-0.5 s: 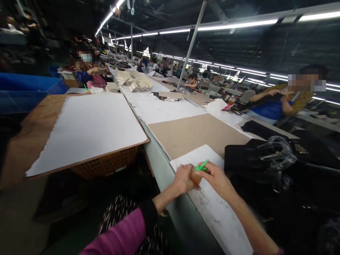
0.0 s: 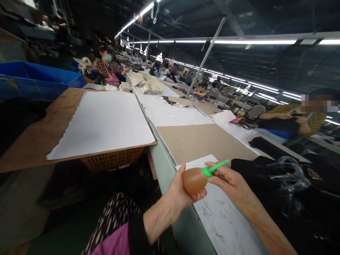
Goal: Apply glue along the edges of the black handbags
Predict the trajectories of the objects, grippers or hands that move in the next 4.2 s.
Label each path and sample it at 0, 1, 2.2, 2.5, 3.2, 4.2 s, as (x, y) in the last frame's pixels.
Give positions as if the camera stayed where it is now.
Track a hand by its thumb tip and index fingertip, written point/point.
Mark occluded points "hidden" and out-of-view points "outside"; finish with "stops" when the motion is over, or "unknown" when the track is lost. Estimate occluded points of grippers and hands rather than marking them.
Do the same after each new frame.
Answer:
amber glue bottle with green nozzle: (195, 181) (184, 178) (190, 178) (195, 196) (201, 196) (201, 190)
left hand: (185, 163)/(198, 172) (175, 163)/(186, 171) (180, 163)/(186, 168) (195, 180)/(205, 193) (193, 177)/(201, 186) (189, 174)/(196, 178)
right hand: (208, 176)/(205, 168) (192, 168)/(193, 170) (202, 177)/(202, 174) (213, 199)/(212, 201) (214, 198)/(214, 194) (215, 193)/(216, 192)

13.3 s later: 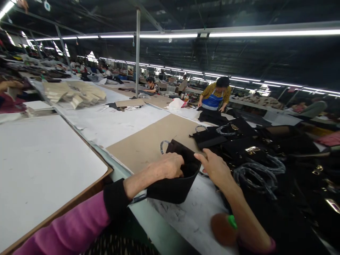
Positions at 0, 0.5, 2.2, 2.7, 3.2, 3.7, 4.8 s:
amber glue bottle with green nozzle: (224, 229) (224, 229) (224, 229) (224, 229) (224, 229) (224, 229) (228, 215)
black handbag with wrapped ring handles: (175, 177) (165, 172) hidden hidden (166, 186) (173, 185) (167, 184)
right hand: (196, 155)/(197, 158) (189, 178)/(188, 173) unknown

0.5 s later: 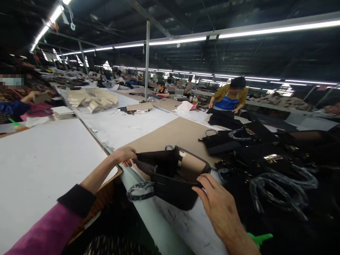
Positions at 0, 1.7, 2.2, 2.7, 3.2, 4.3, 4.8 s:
amber glue bottle with green nozzle: (252, 245) (252, 245) (252, 245) (252, 245) (252, 245) (244, 231) (281, 205)
black handbag with wrapped ring handles: (173, 177) hidden hidden (173, 192) (181, 192) (175, 190) (164, 201)

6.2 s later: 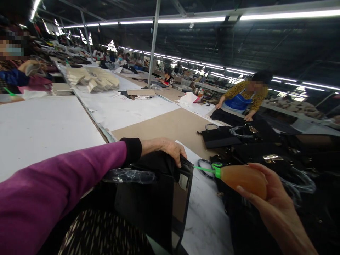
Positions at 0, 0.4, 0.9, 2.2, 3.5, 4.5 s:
amber glue bottle with green nozzle: (242, 180) (240, 181) (238, 186) (233, 189) (230, 187) (230, 191)
right hand: (237, 185)/(249, 164) (236, 185)/(246, 163) (234, 191)/(242, 170) (231, 196)/(238, 174) (226, 192)/(234, 174) (226, 197)/(233, 178)

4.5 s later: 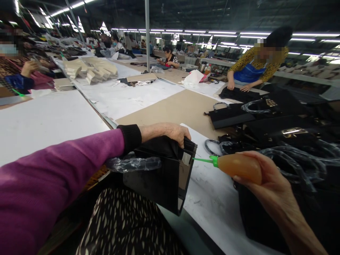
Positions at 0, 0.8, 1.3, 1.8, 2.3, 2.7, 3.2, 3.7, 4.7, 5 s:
amber glue bottle with green nozzle: (239, 168) (235, 173) (229, 179) (225, 192) (231, 186) (207, 162) (200, 159) (198, 163) (197, 175) (197, 174)
black handbag with wrapped ring handles: (159, 174) (160, 173) (160, 172) (161, 174) (159, 161) (149, 152) (145, 157) (143, 163) (139, 171) (139, 173)
left hand: (181, 147)/(186, 149) (181, 146)/(185, 148) (181, 146)/(185, 148) (182, 148)/(185, 151) (181, 135)/(185, 138) (164, 136)/(172, 135) (165, 145)/(167, 143) (158, 150)/(165, 149) (152, 164)/(163, 157) (151, 168)/(162, 161)
right hand: (234, 173)/(242, 154) (231, 180)/(239, 159) (227, 186)/(231, 165) (223, 200)/(225, 177) (230, 192)/(235, 169) (208, 164)/(216, 151) (197, 161)/(206, 149) (197, 164)/(204, 152) (196, 177)/(201, 163) (197, 175)/(203, 163)

